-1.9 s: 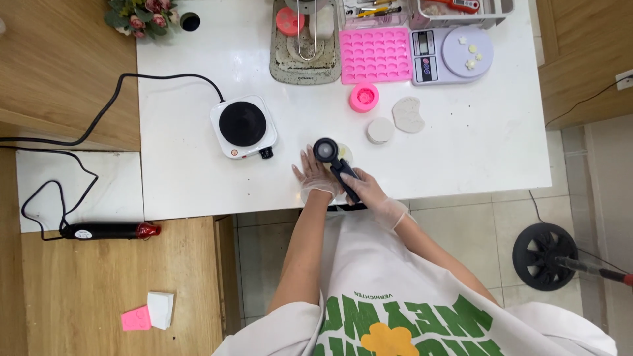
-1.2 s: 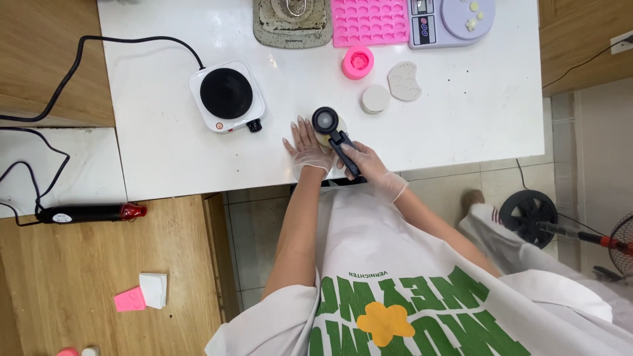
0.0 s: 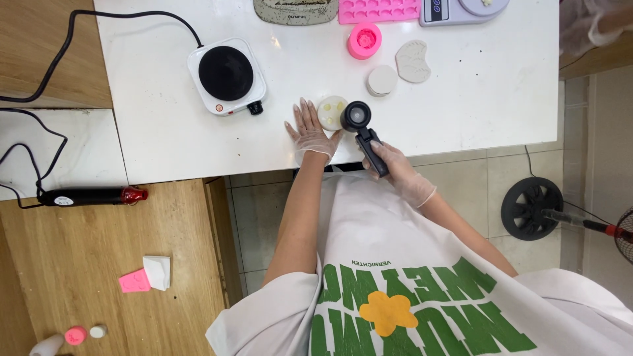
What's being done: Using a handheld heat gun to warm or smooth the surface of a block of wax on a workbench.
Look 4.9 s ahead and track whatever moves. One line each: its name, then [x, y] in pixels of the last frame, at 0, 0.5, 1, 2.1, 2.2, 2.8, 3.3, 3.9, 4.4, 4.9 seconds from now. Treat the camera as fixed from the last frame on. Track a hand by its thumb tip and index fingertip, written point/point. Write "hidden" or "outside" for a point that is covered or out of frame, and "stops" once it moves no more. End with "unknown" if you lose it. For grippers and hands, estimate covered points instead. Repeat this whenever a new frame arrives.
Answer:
black handheld blower: [362, 132] [364, 114] [348, 125] [383, 132] [382, 132] [370, 128] [377, 123] [372, 119] [359, 127] [366, 128]
left hand: [340, 130]/[310, 103] [342, 130]/[310, 104] [341, 132]/[310, 104] [350, 134]/[320, 103] [349, 135]/[321, 104] [349, 135]/[321, 105] [348, 133]/[319, 103] [339, 139]/[334, 89] [336, 135]/[337, 100] [339, 142]/[331, 101]
right hand: [373, 140]/[369, 148] [375, 124]/[370, 134] [358, 133]/[356, 141] [394, 141]/[386, 151] [393, 142]/[387, 151] [381, 137]/[375, 146] [386, 134]/[380, 143] [385, 129]/[374, 137] [359, 149]/[360, 148] [358, 151]/[364, 150]

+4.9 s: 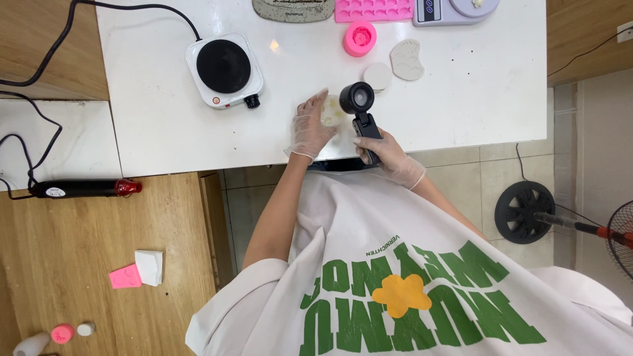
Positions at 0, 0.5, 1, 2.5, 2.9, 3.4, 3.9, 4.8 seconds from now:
black handheld blower: [362, 115] [359, 122] [366, 120] [359, 116] [346, 112] [344, 106] [349, 111] [343, 100]
right hand: [354, 138]/[360, 137] [354, 148]/[360, 149] [357, 145]/[362, 147] [357, 144]/[362, 135] [347, 140]/[357, 128] [342, 134]/[352, 119] [345, 144]/[350, 127] [337, 123]/[354, 115]

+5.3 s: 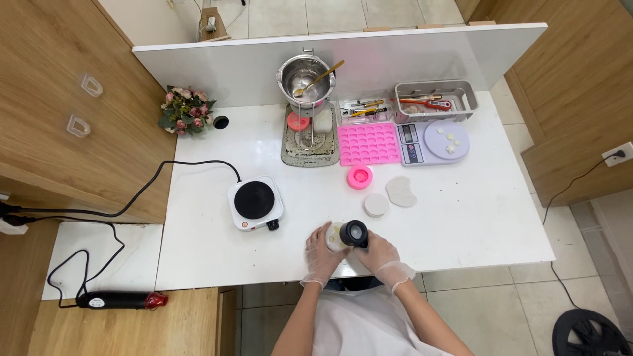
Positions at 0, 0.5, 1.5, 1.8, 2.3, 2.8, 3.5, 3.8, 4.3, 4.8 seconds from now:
left hand: [350, 250]/[332, 222] [349, 252]/[330, 222] [349, 252]/[332, 222] [349, 249]/[331, 222] [352, 246]/[330, 216] [292, 229]/[273, 233] [272, 226]/[285, 223] [277, 225]/[286, 223] [289, 233]/[307, 236] [330, 238]/[329, 229]

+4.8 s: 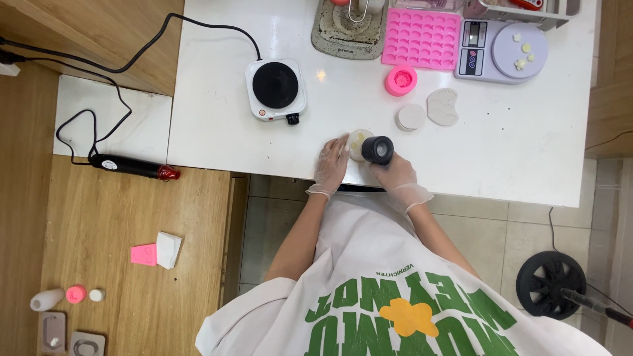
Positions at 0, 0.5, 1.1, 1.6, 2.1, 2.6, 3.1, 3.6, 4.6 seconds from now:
left hand: [348, 147]/[348, 137] [348, 149]/[349, 138] [345, 147]/[348, 137] [346, 148]/[347, 137] [346, 147]/[348, 136] [345, 147]/[349, 136] [344, 148]/[348, 135] [342, 146]/[349, 135] [332, 138]/[346, 134]

